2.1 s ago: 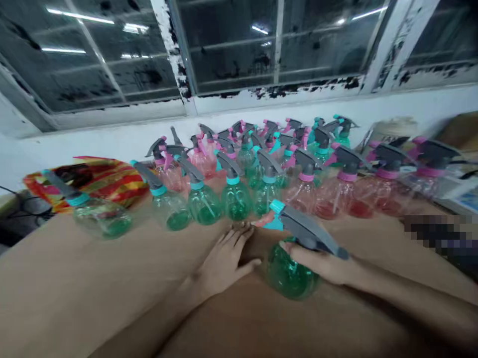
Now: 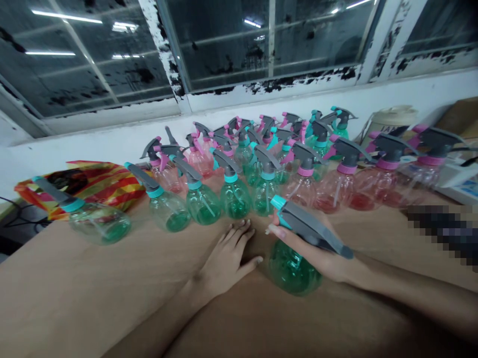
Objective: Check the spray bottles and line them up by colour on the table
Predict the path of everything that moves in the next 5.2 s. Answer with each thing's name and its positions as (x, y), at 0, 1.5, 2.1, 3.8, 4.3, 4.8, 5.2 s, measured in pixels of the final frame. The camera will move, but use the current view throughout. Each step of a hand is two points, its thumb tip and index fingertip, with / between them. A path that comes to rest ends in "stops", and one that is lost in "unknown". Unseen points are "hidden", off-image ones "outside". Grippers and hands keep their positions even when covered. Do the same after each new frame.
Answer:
right hand: (274, 229)/(275, 233) (277, 234)/(266, 221) (275, 231)/(281, 237) (276, 233)/(270, 230) (275, 233)/(267, 232) (277, 232)/(265, 226) (275, 231)/(282, 240)

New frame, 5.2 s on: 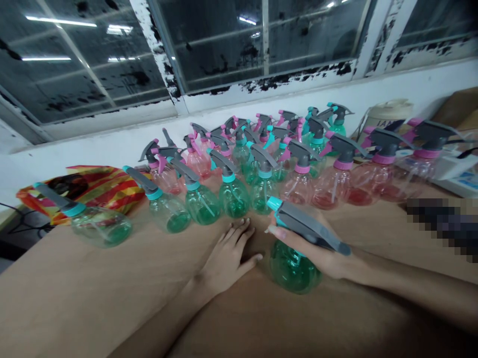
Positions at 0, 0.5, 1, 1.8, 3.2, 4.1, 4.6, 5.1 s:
green spray bottle with grey and teal trigger: (295, 249) (296, 248) (294, 249) (169, 263) (128, 214) stops
green spray bottle with grey and teal trigger: (164, 205) (164, 205) (164, 205) (164, 205) (168, 215) (231, 289) (303, 274) (304, 245)
left hand: (260, 257)/(255, 230) (260, 257)/(255, 231) (263, 264)/(257, 232) (176, 289)/(161, 257) (122, 251)/(106, 239) (250, 354)/(225, 271) (322, 324)/(287, 251) (268, 259)/(261, 226)
right hand: (272, 229)/(279, 238) (272, 232)/(265, 228) (273, 232)/(274, 233) (108, 263)/(133, 240) (152, 222)/(172, 202) (228, 322)/(236, 266) (282, 272)/(261, 236) (291, 235)/(263, 213)

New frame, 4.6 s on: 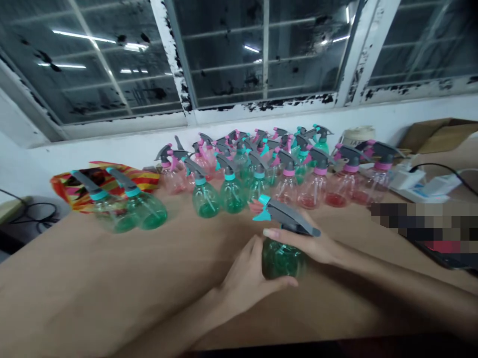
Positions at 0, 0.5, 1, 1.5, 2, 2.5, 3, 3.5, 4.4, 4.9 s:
green spray bottle with grey and teal trigger: (283, 246) (284, 225) (279, 217) stops
left hand: (296, 285)/(273, 235) (259, 244)/(254, 218) (251, 240)/(249, 221) stops
right hand: (265, 234)/(253, 212) (275, 218)/(255, 200) (263, 205)/(254, 197) (268, 203)/(264, 209) (263, 207)/(274, 213) unknown

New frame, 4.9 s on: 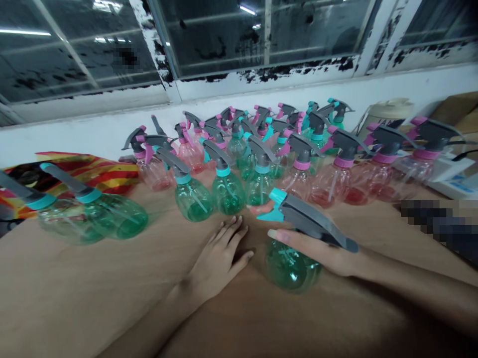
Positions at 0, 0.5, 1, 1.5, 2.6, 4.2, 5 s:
green spray bottle with grey and teal trigger: (295, 247) (295, 247) (295, 247) (297, 250) (296, 247) hidden (155, 252)
left hand: (251, 252)/(247, 228) (251, 252)/(248, 228) (251, 252)/(248, 228) (251, 253)/(248, 229) (251, 252)/(248, 229) (251, 253)/(247, 230) (142, 320)/(147, 281)
right hand: (271, 237)/(260, 218) (271, 237)/(256, 211) (271, 236)/(252, 208) (273, 230)/(268, 233) (273, 232)/(261, 224) unknown

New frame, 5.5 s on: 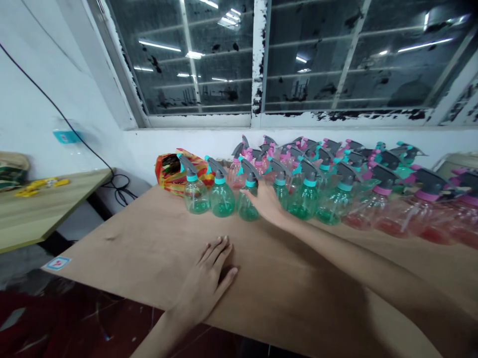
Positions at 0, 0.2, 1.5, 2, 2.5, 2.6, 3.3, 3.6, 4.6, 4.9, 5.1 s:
green spray bottle with grey and teal trigger: (280, 190) (280, 190) (280, 190) (276, 193) (310, 235) (320, 241) (402, 239) (392, 230) stops
right hand: (243, 189)/(251, 176) (241, 188)/(251, 173) (265, 196)/(267, 191) (273, 192)/(285, 190) (316, 244)/(321, 229) (329, 253)/(332, 234) (380, 221)/(363, 201) (371, 215)/(357, 200) (373, 215)/(359, 204) unknown

